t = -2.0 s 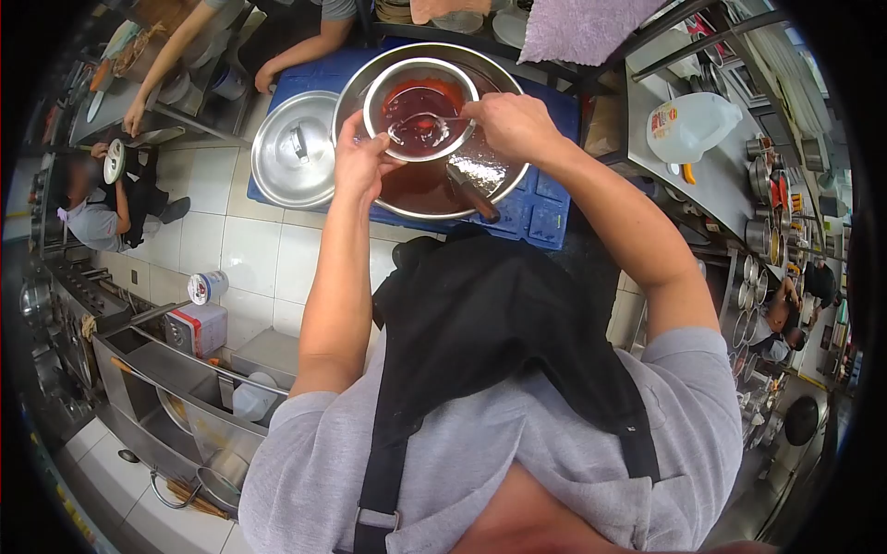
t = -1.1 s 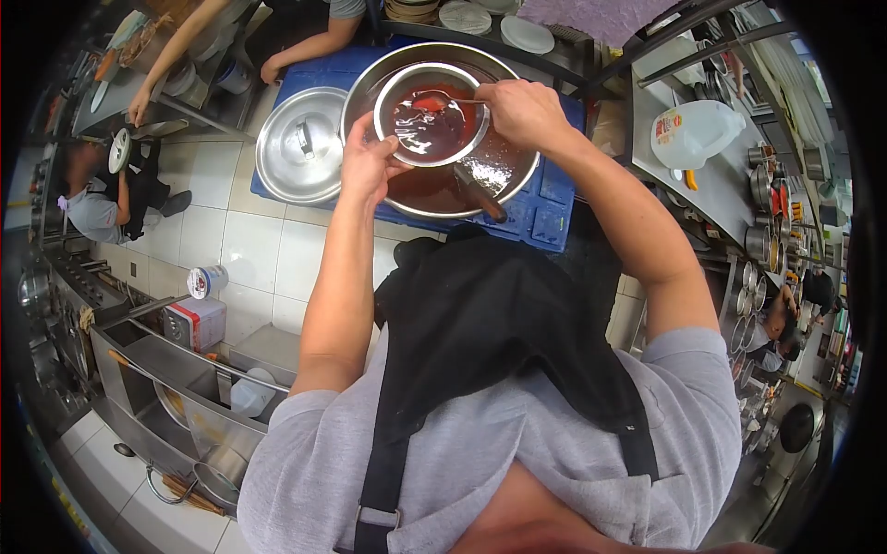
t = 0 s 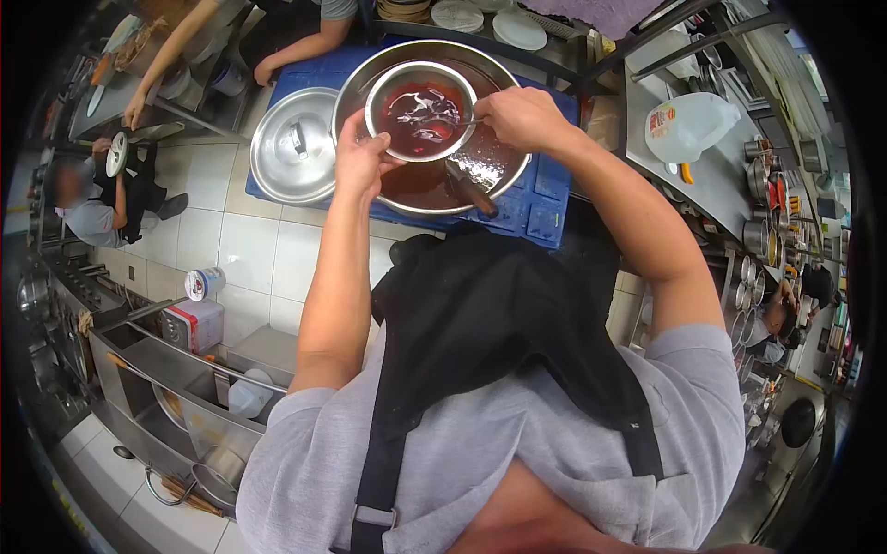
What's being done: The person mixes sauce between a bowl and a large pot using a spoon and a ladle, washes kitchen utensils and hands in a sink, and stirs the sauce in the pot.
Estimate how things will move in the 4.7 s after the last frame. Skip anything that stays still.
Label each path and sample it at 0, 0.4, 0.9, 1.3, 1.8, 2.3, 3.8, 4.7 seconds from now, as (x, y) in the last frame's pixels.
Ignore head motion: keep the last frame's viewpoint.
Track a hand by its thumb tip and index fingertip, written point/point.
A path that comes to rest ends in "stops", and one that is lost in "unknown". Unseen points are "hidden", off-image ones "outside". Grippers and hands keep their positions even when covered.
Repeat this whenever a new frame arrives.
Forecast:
metal spoon: (448, 126) (436, 126) (459, 82) (456, 84) (440, 122) (453, 125) (432, 116) (426, 125)
right hand: (502, 125)/(483, 117) (495, 126)/(472, 116) (507, 91)/(488, 81) (499, 92)/(479, 82) (501, 128)/(478, 118) (509, 129)/(486, 120) (462, 119)/(458, 116) (458, 137)/(457, 134)

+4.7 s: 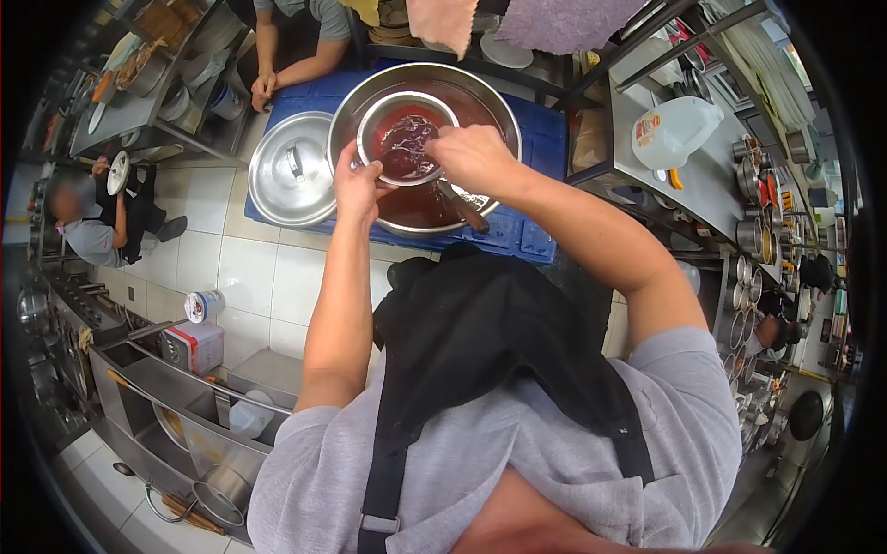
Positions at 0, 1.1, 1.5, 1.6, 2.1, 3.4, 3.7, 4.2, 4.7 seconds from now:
metal spoon: (416, 145) (430, 128) (417, 151) (423, 154) (417, 140) (425, 142) (424, 126) (418, 152) (406, 135)
right hand: (446, 156)/(445, 154) (464, 134)/(463, 130) (448, 164)/(444, 162) (459, 166)/(454, 165) (450, 154)/(439, 148) (466, 155)/(463, 151) (457, 135)/(450, 130) (453, 166)/(452, 166) (436, 143)/(436, 142)

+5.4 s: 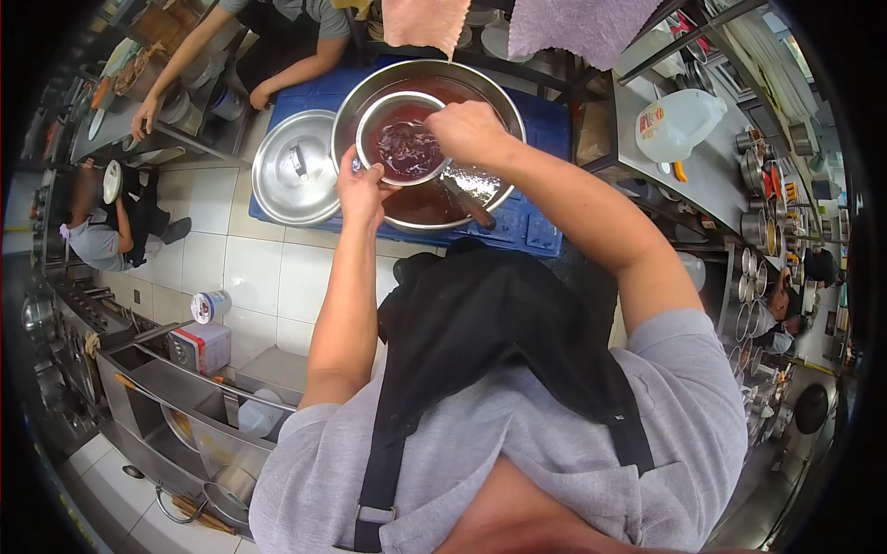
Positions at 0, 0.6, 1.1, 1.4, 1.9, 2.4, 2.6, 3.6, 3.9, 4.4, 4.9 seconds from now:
metal spoon: (416, 130) (416, 129) (424, 142) (409, 123) (437, 143) (436, 115) (442, 136) (425, 135) (425, 163) (431, 155) (430, 148)
right hand: (448, 137)/(448, 135) (448, 138)/(448, 137) (455, 146)/(455, 146) (443, 125)/(443, 122) (475, 146)/(461, 143) (469, 128)/(470, 130) (477, 145)/(475, 146) (452, 146)/(450, 146) (462, 178)/(455, 177) (466, 171)/(463, 169) (460, 162)/(458, 163)

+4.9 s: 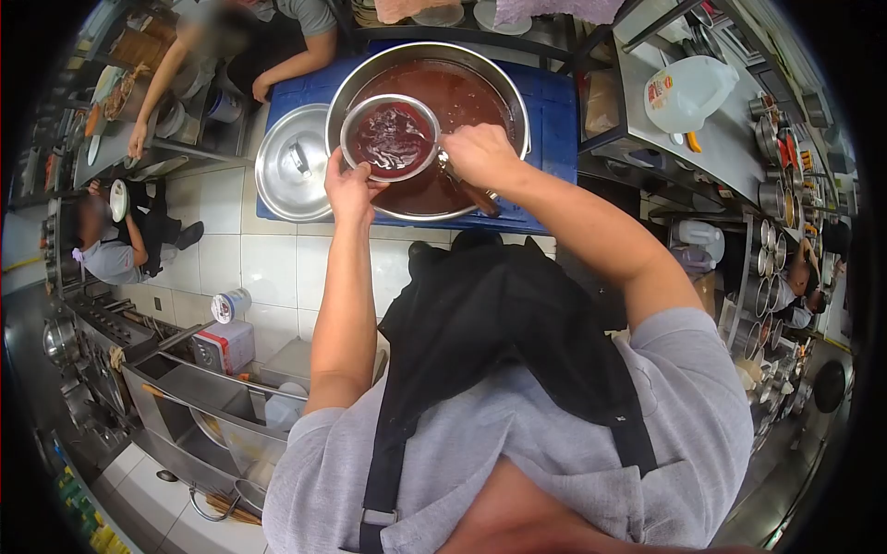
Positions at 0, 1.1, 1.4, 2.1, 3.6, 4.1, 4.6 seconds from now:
small steel bowl: (391, 137) (404, 108) (416, 106) (417, 104) (404, 117) stops
metal spoon: (423, 140) (482, 122) (475, 128) (465, 124) (435, 134) stops
left hand: (367, 165)/(347, 147) (379, 115)/(367, 115) (380, 127)/(374, 124) (376, 139)/(376, 139) (369, 152)/(362, 155) stops
right hand: (456, 152)/(455, 152) (527, 143)/(507, 127) (519, 150)/(497, 131) (492, 131)/(496, 130) (465, 139)/(474, 136) stops

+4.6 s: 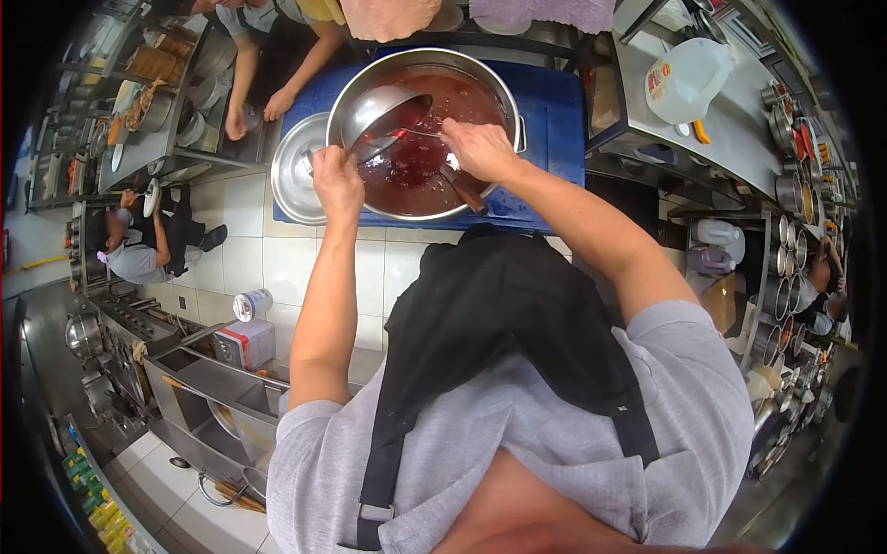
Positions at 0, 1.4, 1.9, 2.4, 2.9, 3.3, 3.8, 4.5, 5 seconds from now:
small steel bowl: (384, 122) (372, 104) (368, 101) (392, 114) hidden hidden hidden (420, 102) (425, 102)
metal spoon: (414, 133) (371, 138) (353, 132) hidden hidden hidden hidden (395, 133) (405, 126)
long steel ladle with light wooden handle: hidden hidden hidden (659, 507) (663, 514) (673, 509) (704, 506) (754, 350) (644, 191)
left hand: (352, 155)/(347, 159) (357, 146)/(355, 153) (342, 140)/(346, 133) (452, 141)/(453, 126) (517, 156)/(513, 142) (524, 157)/(519, 144) (504, 152)/(498, 142) (383, 127)/(381, 125) (389, 125)/(385, 127)
right hand: (447, 140)/(455, 134) (623, 209)/(612, 207) (673, 471)/(680, 475) (648, 497)/(633, 512) (656, 495)/(651, 503) (670, 503)/(667, 505) (692, 509)/(692, 505) (724, 423)/(729, 391) (697, 335)/(673, 268)

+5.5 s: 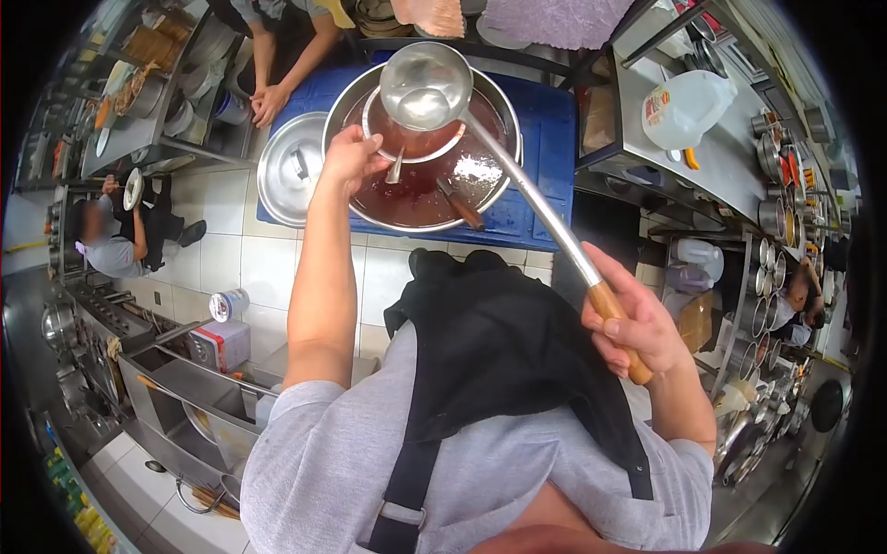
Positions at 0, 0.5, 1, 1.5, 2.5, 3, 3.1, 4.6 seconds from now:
small steel bowl: (413, 127) (398, 125) (393, 120) (405, 100) (406, 103) (374, 113) (366, 120) (383, 127)
metal spoon: (396, 165) (395, 153) (391, 148) (378, 125) (416, 133) (400, 133) (393, 148) (406, 129)
long steel ladle with light wooden handle: (524, 187) (498, 153) (505, 172) (708, 271) hidden hidden hidden hidden
left hand: (380, 136)/(374, 138) (363, 141)/(358, 146) (358, 136)/(348, 144) (373, 126)/(374, 123) (383, 134)/(380, 130) (365, 149)/(362, 150) (354, 152)/(349, 163) (357, 155)/(351, 159)
right hand: (609, 329)/(589, 249) (570, 297)/(559, 209) (593, 337)/(582, 256) (651, 382)/(680, 328) (685, 390)/(692, 386) (409, 158)/(426, 153) (416, 162)/(414, 150) (452, 145)/(449, 142)

